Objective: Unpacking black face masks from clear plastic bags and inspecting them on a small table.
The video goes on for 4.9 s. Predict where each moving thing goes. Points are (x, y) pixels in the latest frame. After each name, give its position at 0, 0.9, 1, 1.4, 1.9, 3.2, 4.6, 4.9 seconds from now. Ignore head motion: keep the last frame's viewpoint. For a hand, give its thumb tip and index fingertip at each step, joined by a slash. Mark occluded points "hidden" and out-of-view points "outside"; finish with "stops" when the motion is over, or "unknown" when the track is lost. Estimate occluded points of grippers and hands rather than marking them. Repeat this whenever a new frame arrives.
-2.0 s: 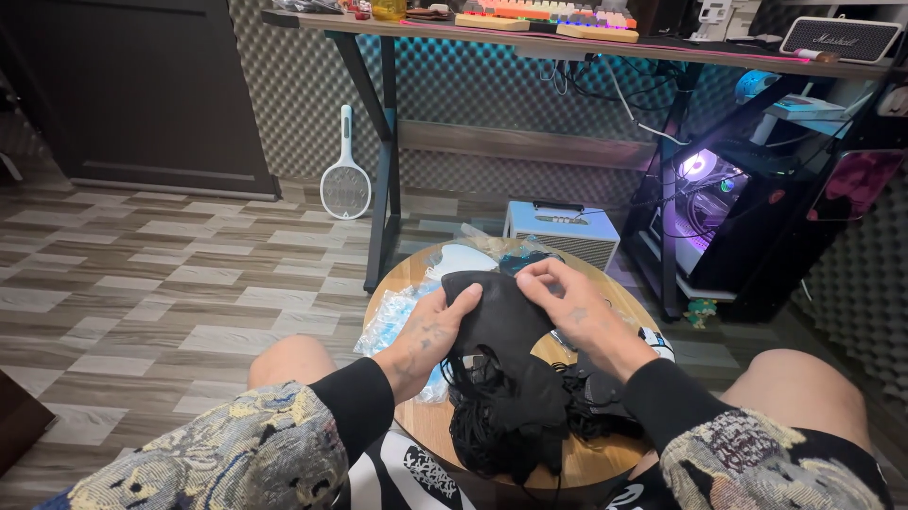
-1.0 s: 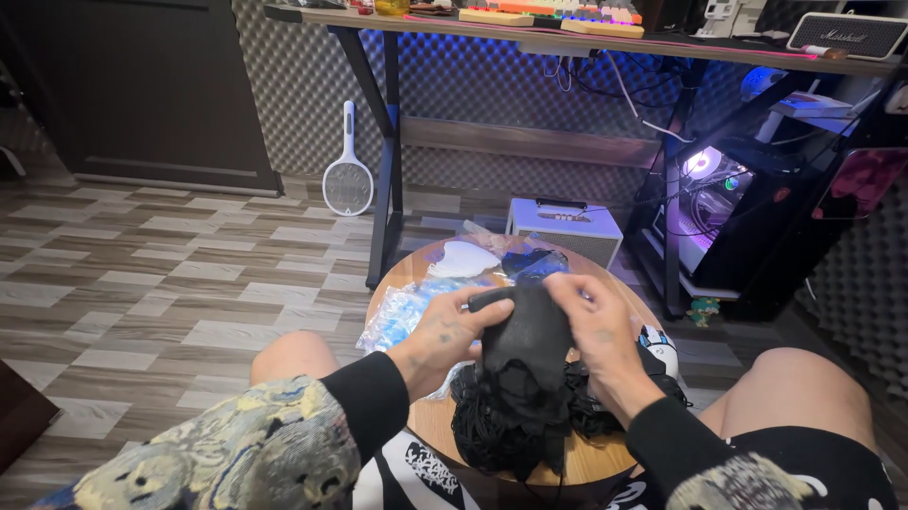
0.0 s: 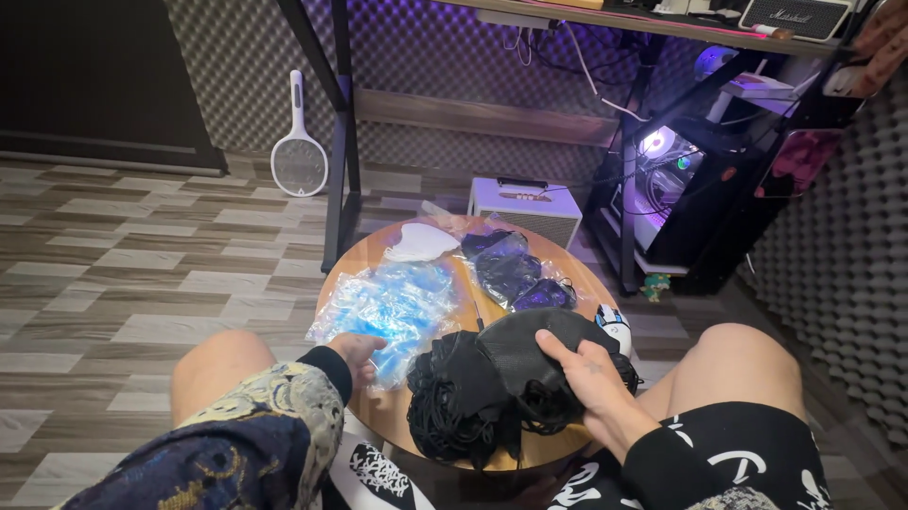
stack of black face masks: (536, 357) (465, 321) (465, 327) (472, 299) (533, 296) (540, 276) (470, 357) (485, 326)
clear plastic bag: hidden hidden hidden (393, 331) (430, 297) (464, 349) (455, 363) (463, 335)
left hand: (382, 342)/(381, 346) (389, 303)/(416, 324) (405, 318)/(421, 333) (389, 375)/(386, 375) (411, 241)/(439, 283) (455, 323)/(474, 276) (481, 327)/(484, 267) (455, 288)/(414, 276)
right hand: (540, 329)/(539, 347) (465, 302)/(474, 318) (468, 307)/(480, 323) (473, 274)/(489, 296) (534, 265)/(527, 288) (535, 266)/(533, 255) (489, 347)/(480, 348) (517, 324)/(510, 327)

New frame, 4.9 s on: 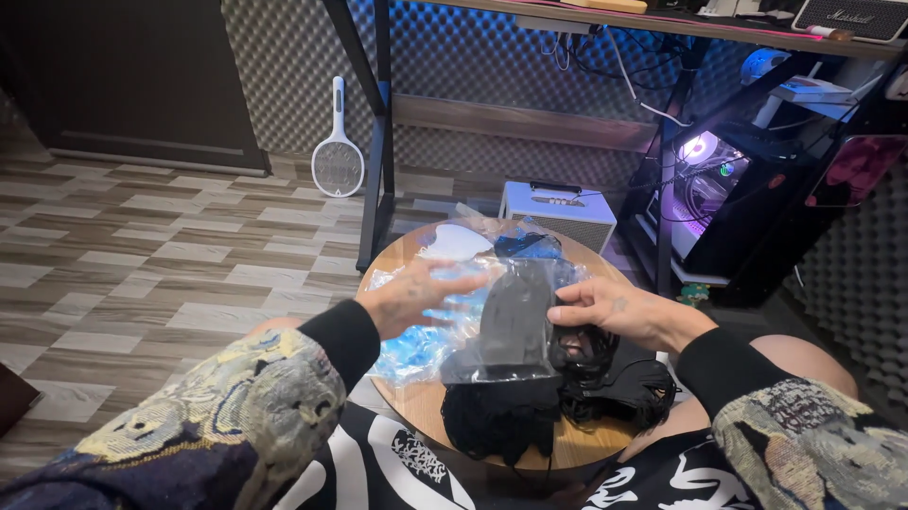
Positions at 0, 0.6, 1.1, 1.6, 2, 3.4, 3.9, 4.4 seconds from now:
stack of black face masks: (521, 319) (510, 304) (506, 285) (555, 320) (544, 289) hidden hidden hidden
clear plastic bag: (499, 326) (510, 312) (505, 295) (550, 324) (537, 296) hidden hidden hidden
left hand: (497, 277)/(455, 268) (516, 280)/(496, 284) (497, 256)/(477, 252) (528, 309)/(521, 299) (529, 295)/(524, 303) (470, 276)/(462, 285) stops
right hand: (553, 318)/(546, 321) (514, 302)/(514, 303) (593, 280)/(550, 303) (614, 279)/(605, 278) (585, 320)/(572, 323) unknown

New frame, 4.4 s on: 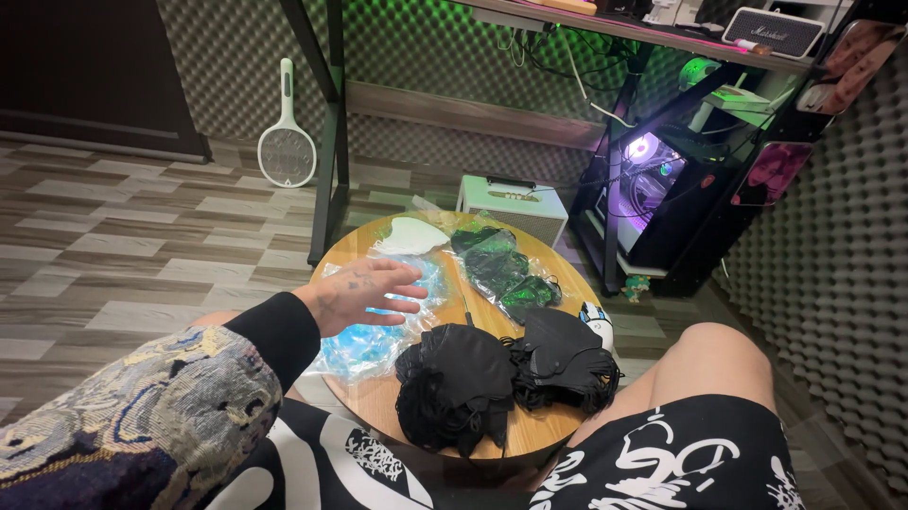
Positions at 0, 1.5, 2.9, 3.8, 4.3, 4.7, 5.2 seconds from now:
bunch of black face masks: hidden (477, 340) (440, 300) (459, 307) (467, 305) (469, 303) (451, 293)
black face mask: hidden hidden (466, 367) (474, 317) (470, 307) hidden hidden
left hand: (423, 271)/(418, 278) (443, 296)/(425, 286) (423, 275)/(434, 281) (432, 256)/(442, 288) (456, 282)/(464, 285) (455, 281)/(467, 293) (444, 275)/(447, 289)

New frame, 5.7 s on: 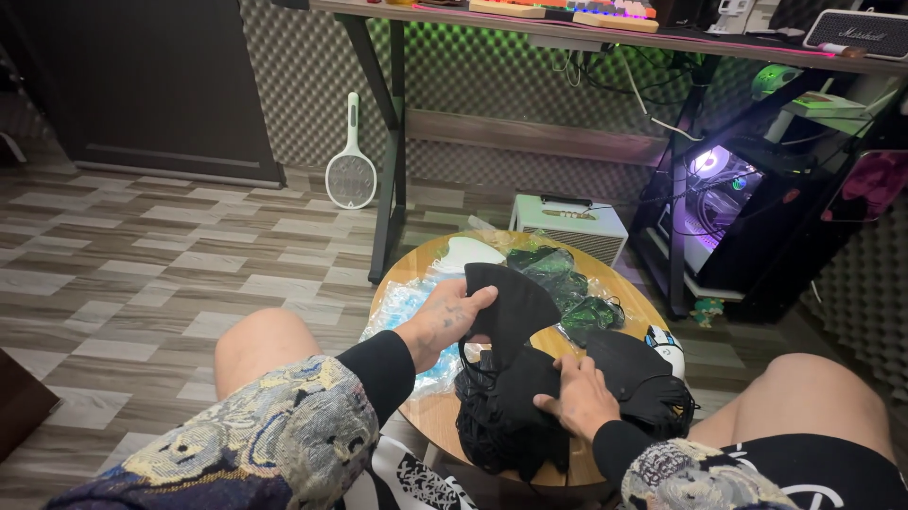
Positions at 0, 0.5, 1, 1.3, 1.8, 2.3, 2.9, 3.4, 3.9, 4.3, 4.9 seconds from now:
bunch of black face masks: (508, 306) (507, 306) (504, 304) (506, 305) (497, 303) (511, 312) (529, 307) (527, 302) (519, 305) (504, 293) (505, 294)
black face mask: (522, 387) (522, 387) (522, 387) (523, 383) (535, 367) (528, 322) hidden hidden hidden hidden hidden
left hand: (493, 288)/(507, 303) (491, 287)/(506, 299) (488, 287)/(505, 295) (489, 285)/(504, 293) (480, 283)/(490, 290) (501, 286)/(506, 304) (518, 264)/(525, 284) (495, 247)/(509, 253) (519, 283)/(518, 296) (498, 272)/(502, 280) (490, 275)/(502, 282)
right hand: (538, 397)/(558, 370) (555, 375)/(564, 375) (534, 397)/(551, 381) (539, 393)/(555, 383) (560, 356)/(551, 359) (534, 305)/(536, 300) (542, 289)/(547, 277) (558, 285)/(539, 279) (560, 278)/(539, 280) (535, 373)/(549, 359) (548, 396)/(565, 380)

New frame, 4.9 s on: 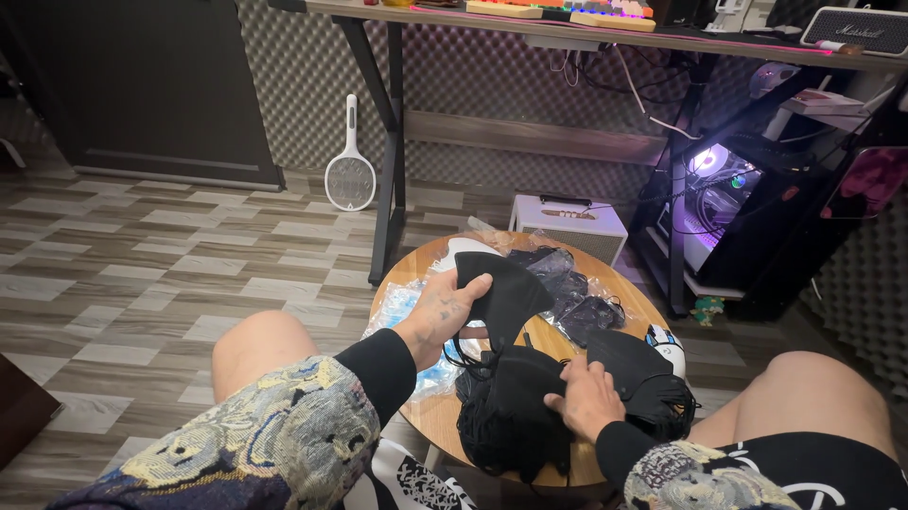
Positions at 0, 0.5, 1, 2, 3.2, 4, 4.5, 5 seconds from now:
bunch of black face masks: (502, 295) (500, 295) (469, 298) (519, 306) (520, 312) (492, 292) stops
black face mask: (522, 385) (535, 383) (555, 362) (525, 308) hidden hidden hidden hidden
black face mask: hidden hidden hidden hidden hidden (511, 387) (517, 385) (540, 388)
left hand: (487, 276)/(499, 283) (484, 278)/(495, 283) (457, 279)/(458, 287) (518, 257)/(519, 288) (533, 298)/(527, 318) (482, 278)/(493, 287) (485, 282)/(495, 292) (490, 281)/(487, 296)
right hand: (547, 396)/(564, 379) (568, 373)/(574, 375) (583, 342)/(577, 332) (547, 298)/(550, 291) (551, 278)/(537, 282) (530, 398)/(544, 369) (544, 378)/(551, 381) (542, 366)/(544, 367)

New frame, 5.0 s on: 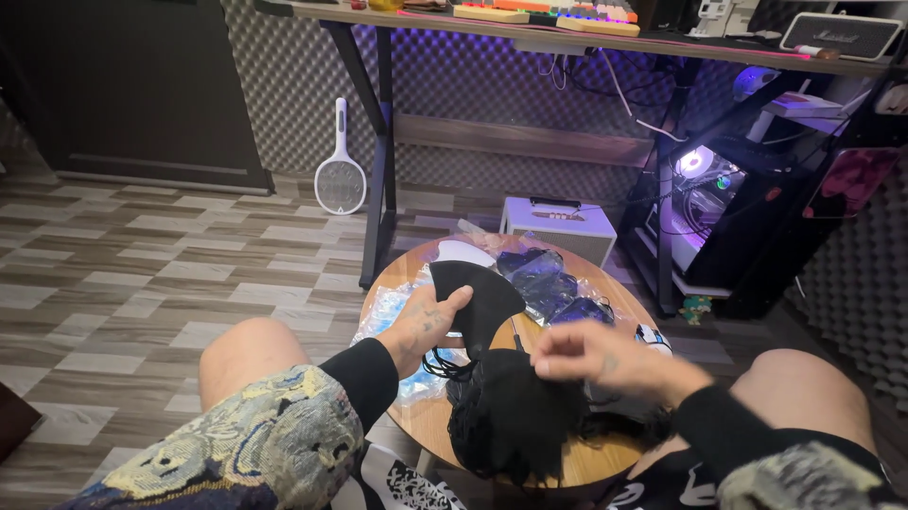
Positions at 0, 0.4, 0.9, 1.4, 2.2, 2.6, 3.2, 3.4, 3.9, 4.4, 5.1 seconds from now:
bunch of black face masks: (477, 300) (505, 309) (518, 308) (522, 307) (491, 287) (499, 288) (477, 294) (471, 297) (507, 303) stops
black face mask: (528, 388) (519, 312) hidden hidden hidden hidden hidden hidden hidden hidden hidden
black face mask: hidden hidden hidden hidden (514, 388) (514, 388) (532, 386) (530, 374) (515, 303) hidden hidden
left hand: (477, 283)/(475, 298) (513, 302)/(510, 317) (511, 258)/(516, 300) (494, 247)/(506, 257) (483, 270)/(488, 282) (482, 273)/(495, 284) (468, 278)/(476, 289) (468, 280)/(470, 295) (502, 278)/(507, 307) (506, 255)/(512, 284) (517, 263)/(519, 283)
right hand: (530, 366)/(531, 367) (526, 285)/(523, 273) (530, 283)/(530, 279) (545, 282)/(534, 282) (541, 363)/(546, 360) (541, 407)/(554, 387) (555, 365)/(558, 363) (546, 349)/(545, 348) (529, 280)/(533, 277) (531, 275)/(529, 268) (525, 275)/(526, 271)

